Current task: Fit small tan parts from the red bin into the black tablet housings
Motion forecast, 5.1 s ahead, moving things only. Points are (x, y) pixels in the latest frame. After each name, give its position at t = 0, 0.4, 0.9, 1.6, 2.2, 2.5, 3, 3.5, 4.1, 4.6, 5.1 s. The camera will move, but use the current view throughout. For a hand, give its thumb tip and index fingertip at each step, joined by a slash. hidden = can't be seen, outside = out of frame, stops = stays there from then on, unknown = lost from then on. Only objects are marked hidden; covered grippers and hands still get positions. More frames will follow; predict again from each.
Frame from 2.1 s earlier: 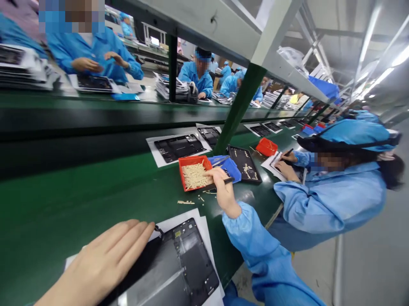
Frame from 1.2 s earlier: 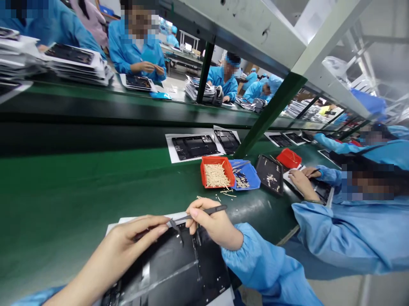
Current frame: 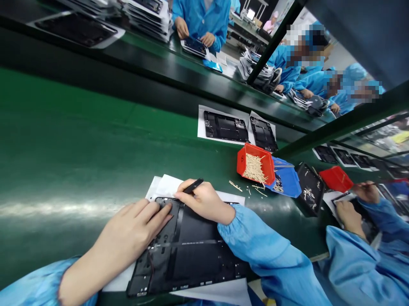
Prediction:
black tweezers: (190, 187) (188, 189) (186, 198) (205, 195) (203, 194) (202, 190) (201, 190) (200, 188) (198, 196) (199, 201) (203, 203)
left hand: (163, 216)/(168, 207) (162, 217)/(169, 206) (152, 218)/(168, 205) (153, 220)/(170, 207) (154, 224)/(171, 210) (151, 225)/(170, 211) (152, 225)/(172, 212) (153, 223)/(174, 206) (157, 222)/(183, 199) (161, 221)/(183, 202) (163, 220)/(184, 203)
right hand: (171, 194)/(173, 197) (170, 195)/(171, 198) (167, 202)/(172, 203) (186, 195)/(187, 200) (185, 195)/(184, 199) (185, 192)/(186, 198) (183, 193)/(183, 197) (186, 189)/(185, 196) (185, 194)/(183, 199) (185, 198)/(181, 201) (188, 201)/(186, 206)

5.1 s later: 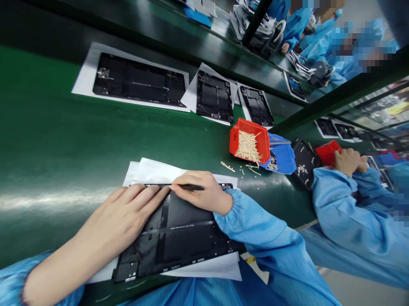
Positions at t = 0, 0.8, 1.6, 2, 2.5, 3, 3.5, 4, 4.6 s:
black tweezers: (189, 187) (196, 174) (198, 175) (197, 180) (200, 181) (201, 178) (202, 175) (193, 192) (200, 189)
left hand: (146, 207)/(170, 188) (145, 206)/(169, 188) (146, 204)/(171, 187) (149, 202)/(172, 185) (153, 202)/(174, 186) (153, 201)/(174, 186) (157, 199)/(176, 185) (155, 201)/(171, 186) (153, 202)/(169, 187)
right hand: (170, 187)/(171, 191) (178, 178)/(179, 183) (180, 176)/(176, 180) (179, 179)/(176, 183) (182, 179)/(179, 184) (182, 179)/(180, 182) (183, 177)/(181, 179) (178, 185)/(176, 190) (180, 186)/(178, 189)

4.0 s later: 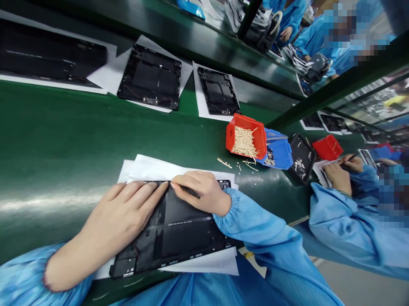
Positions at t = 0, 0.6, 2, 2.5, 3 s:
black tweezers: (187, 190) (193, 186) (178, 188) (180, 190) (184, 189)
left hand: (148, 200)/(165, 184) (145, 201)/(162, 185) (146, 185)/(151, 183) (144, 188)/(153, 184) (146, 186)/(153, 186)
right hand: (171, 184)/(169, 188) (173, 184)/(171, 187) (154, 187)/(156, 191) (156, 189)/(156, 191) (158, 189)/(160, 190)

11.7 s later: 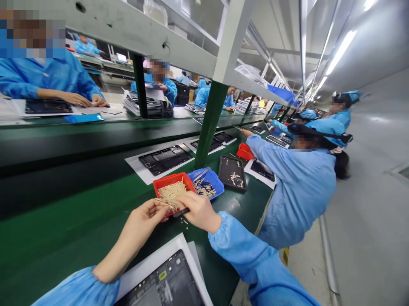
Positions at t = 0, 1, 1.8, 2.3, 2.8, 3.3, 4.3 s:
black tweezers: (181, 212) (189, 201) (185, 214) (188, 208) (190, 205) (186, 214) (173, 246)
small strip part with tan backing: (166, 204) (176, 211) (177, 205) (179, 203) (180, 201) (174, 182) (121, 275)
left hand: (175, 205)/(168, 209) (178, 211)/(173, 225) (177, 204)/(179, 205) (179, 201)/(183, 202) (180, 200)/(183, 202) (177, 184)/(174, 185) (115, 273)/(127, 257)
right hand: (181, 203)/(173, 200) (174, 206)/(175, 210) (182, 206)/(178, 211) (185, 204)/(181, 207) (184, 204)/(182, 207) unknown

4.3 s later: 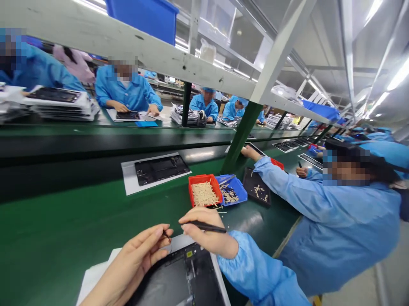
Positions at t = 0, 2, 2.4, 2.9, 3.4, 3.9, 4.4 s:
black tweezers: (204, 226) (207, 216) (210, 218) (162, 242) (153, 255) (151, 259) (150, 270)
black tablet housing on white paper: (161, 169) (139, 171) (129, 198) (120, 224) stops
small strip part with tan backing: (167, 235) (188, 224) (191, 226) (131, 279) hidden hidden hidden
left hand: (167, 230)/(169, 226) (135, 177)/(136, 184) (102, 218)/(119, 211) outside/(119, 303) outside/(127, 297) outside/(125, 286) outside/(123, 288)
right hand: (183, 225)/(178, 227) (194, 211)/(193, 216) (199, 212)/(198, 217) (138, 260)/(147, 260) (127, 274)/(133, 278) (125, 275)/(129, 282) (122, 286)/(126, 290)

